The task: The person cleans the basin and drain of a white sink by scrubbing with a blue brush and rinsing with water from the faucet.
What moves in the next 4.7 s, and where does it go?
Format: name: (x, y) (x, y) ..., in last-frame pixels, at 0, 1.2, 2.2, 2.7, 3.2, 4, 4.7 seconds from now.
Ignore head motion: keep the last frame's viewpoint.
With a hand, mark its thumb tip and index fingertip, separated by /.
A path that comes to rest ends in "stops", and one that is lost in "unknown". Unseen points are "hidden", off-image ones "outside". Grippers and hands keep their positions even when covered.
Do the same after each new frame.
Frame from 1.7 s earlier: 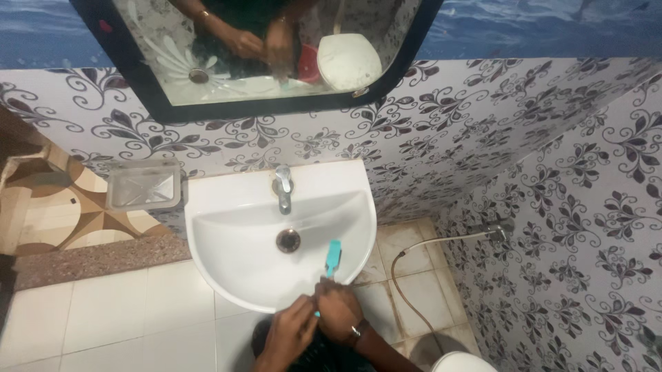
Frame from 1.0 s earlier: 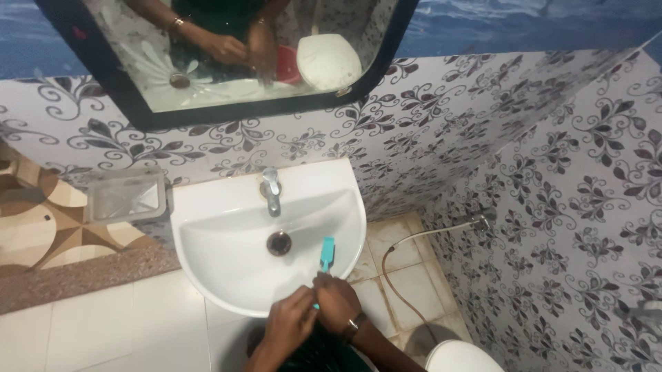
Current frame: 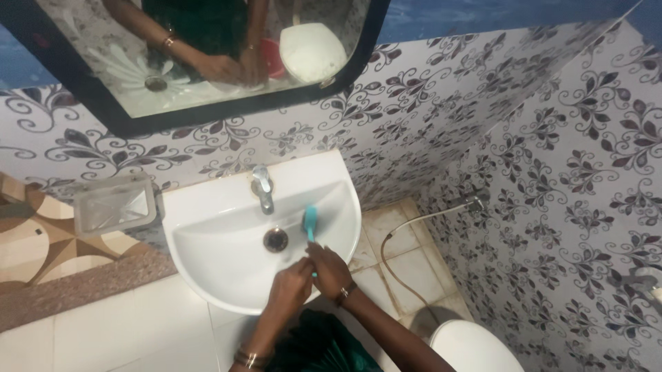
turquoise scrub brush: (311, 238) (285, 267) (264, 266) (323, 227) (289, 238) (321, 261) (264, 277)
left hand: (311, 274)/(312, 270) (285, 308)/(285, 295) (261, 302)/(258, 294) (326, 275)/(327, 265) (288, 273)/(294, 260) (322, 303)/(316, 291) (284, 298)/(279, 292)
right hand: (312, 271)/(308, 248) (282, 307)/(275, 289) (267, 295)/(263, 283) (328, 259)/(320, 240) (290, 262)/(290, 233) (321, 296)/(315, 281) (275, 297)/(265, 278)

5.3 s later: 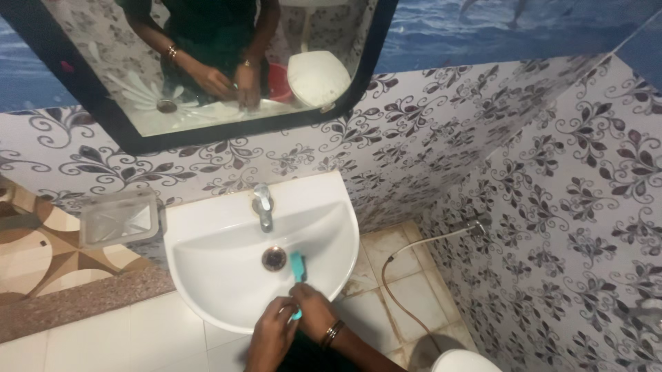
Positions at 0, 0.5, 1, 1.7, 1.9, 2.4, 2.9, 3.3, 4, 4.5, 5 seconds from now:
turquoise scrub brush: (299, 283) (285, 287) (264, 302) (286, 296) (283, 298) (278, 298) (307, 288) (295, 299) (297, 285) (284, 298) (267, 302)
left hand: (296, 321)/(297, 308) (275, 322)/(277, 304) (277, 339)/(281, 320) (287, 335)/(289, 322) (284, 335)/(288, 320) (284, 340)/(291, 327) (300, 331)/(304, 319) (291, 337)/(295, 321) (288, 321)/(289, 315) (280, 325)/(281, 314) (261, 324)/(267, 311)
right hand: (294, 310)/(292, 294) (285, 308)/(274, 298) (272, 319)/(263, 303) (288, 315)/(283, 308) (285, 322)/(283, 309) (289, 330)/(275, 309) (309, 321)/(305, 303) (294, 332)/(295, 321) (302, 313)/(301, 305) (287, 321)/(282, 313) (264, 326)/(261, 312)

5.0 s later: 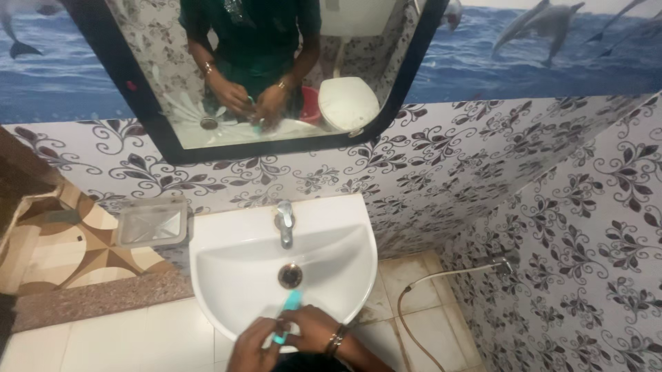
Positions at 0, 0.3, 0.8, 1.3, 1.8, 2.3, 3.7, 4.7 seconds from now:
turquoise scrub brush: (287, 315) (304, 311) (311, 307) (326, 308) (343, 289) (334, 285) (329, 282) (302, 285)
left hand: (278, 337)/(286, 324) (287, 340)/(295, 328) (296, 343)/(302, 332) (310, 348)/(311, 340) (327, 327)/(329, 312) (327, 317)/(330, 303) (322, 314)/(327, 310) (299, 311)/(307, 306)
right hand: (282, 339)/(280, 324) (295, 339)/(295, 327) (307, 331)/(307, 320) (317, 337)/(317, 318) (329, 306)/(330, 304) (328, 300)/(325, 292) (325, 306)/(325, 294) (302, 305)/(296, 296)

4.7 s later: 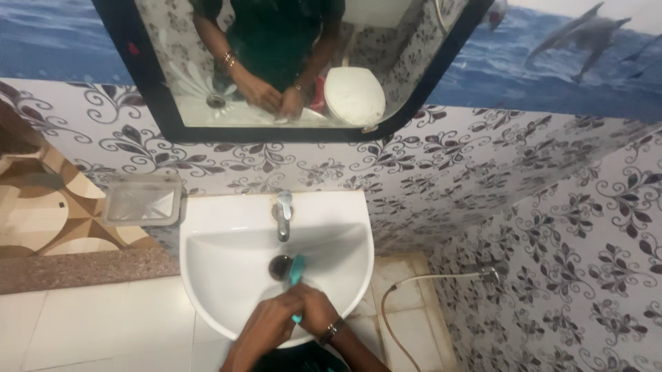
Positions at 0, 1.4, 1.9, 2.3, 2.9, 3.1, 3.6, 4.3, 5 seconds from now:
turquoise scrub brush: (295, 288) (263, 301) (260, 309) (249, 317) (261, 319) (259, 306) (276, 340) (275, 324) (266, 331)
left hand: (289, 316)/(298, 312) (274, 333)/(280, 325) (272, 353)/(278, 341) (282, 359)/(281, 337) (290, 357)/(295, 337) (281, 339)/(287, 328) outside/(302, 362) (298, 351)/(296, 347) (292, 353)/(290, 349)
right hand: (292, 309)/(287, 299) (274, 327)/(266, 311) (262, 327)/(257, 321) (262, 332)/(247, 321) (275, 330)/(260, 321) (267, 321)/(253, 307) (284, 353)/(270, 342) (285, 338)/(286, 336) (282, 337)/(277, 333)

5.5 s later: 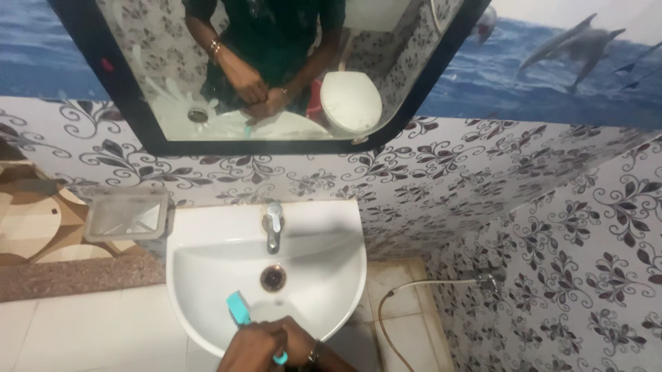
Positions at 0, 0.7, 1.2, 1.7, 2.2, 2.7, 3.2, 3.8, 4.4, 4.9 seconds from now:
turquoise scrub brush: (251, 327) (260, 324) (263, 311) (271, 288) (282, 308) (291, 334) (288, 297) (312, 298) (319, 310) (309, 325)
left hand: (273, 359)/(276, 349) (269, 355)/(273, 350) (270, 354)/(274, 340) (277, 329)/(281, 312) (285, 344)/(286, 333) outside/(290, 362) (291, 335)/(293, 325) (299, 335)/(310, 328) (304, 346)/(314, 340) (295, 366)/(305, 357)
right hand: (263, 348)/(260, 341) (261, 333)/(252, 333) (264, 326)/(256, 315) (269, 293)/(265, 300) (280, 316)/(277, 322) (284, 358)/(282, 345) (285, 305)/(282, 306) (307, 311)/(304, 313) (310, 322)/(309, 321) (300, 342)/(302, 338)

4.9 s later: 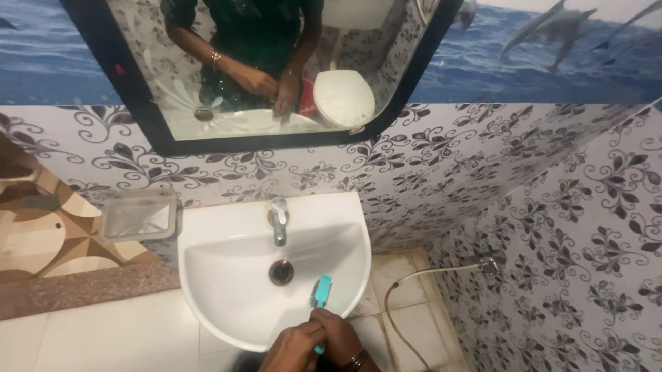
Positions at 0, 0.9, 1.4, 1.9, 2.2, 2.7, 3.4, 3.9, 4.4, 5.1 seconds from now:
turquoise scrub brush: (320, 311) (318, 284) (316, 306) (312, 313) (306, 294) (305, 307) (301, 307) (293, 336) (280, 307) (270, 324)
left hand: (310, 351)/(319, 341) (312, 311)/(325, 306) (310, 329)/(316, 324) (298, 347)/(307, 340) (292, 327)/(300, 320) (301, 340)/(304, 332) (302, 335)/(309, 327) (306, 368)/(310, 358) (293, 339)/(299, 332) (284, 354)/(287, 342)
right hand: (313, 328)/(314, 325) (316, 300)/(313, 295) (306, 306)/(307, 305) (303, 328)/(303, 324) (299, 308)/(297, 305) (299, 322)/(298, 317) (300, 319)/(298, 314) (296, 347)/(292, 342) (284, 334)/(277, 313) (284, 343)/(273, 328)

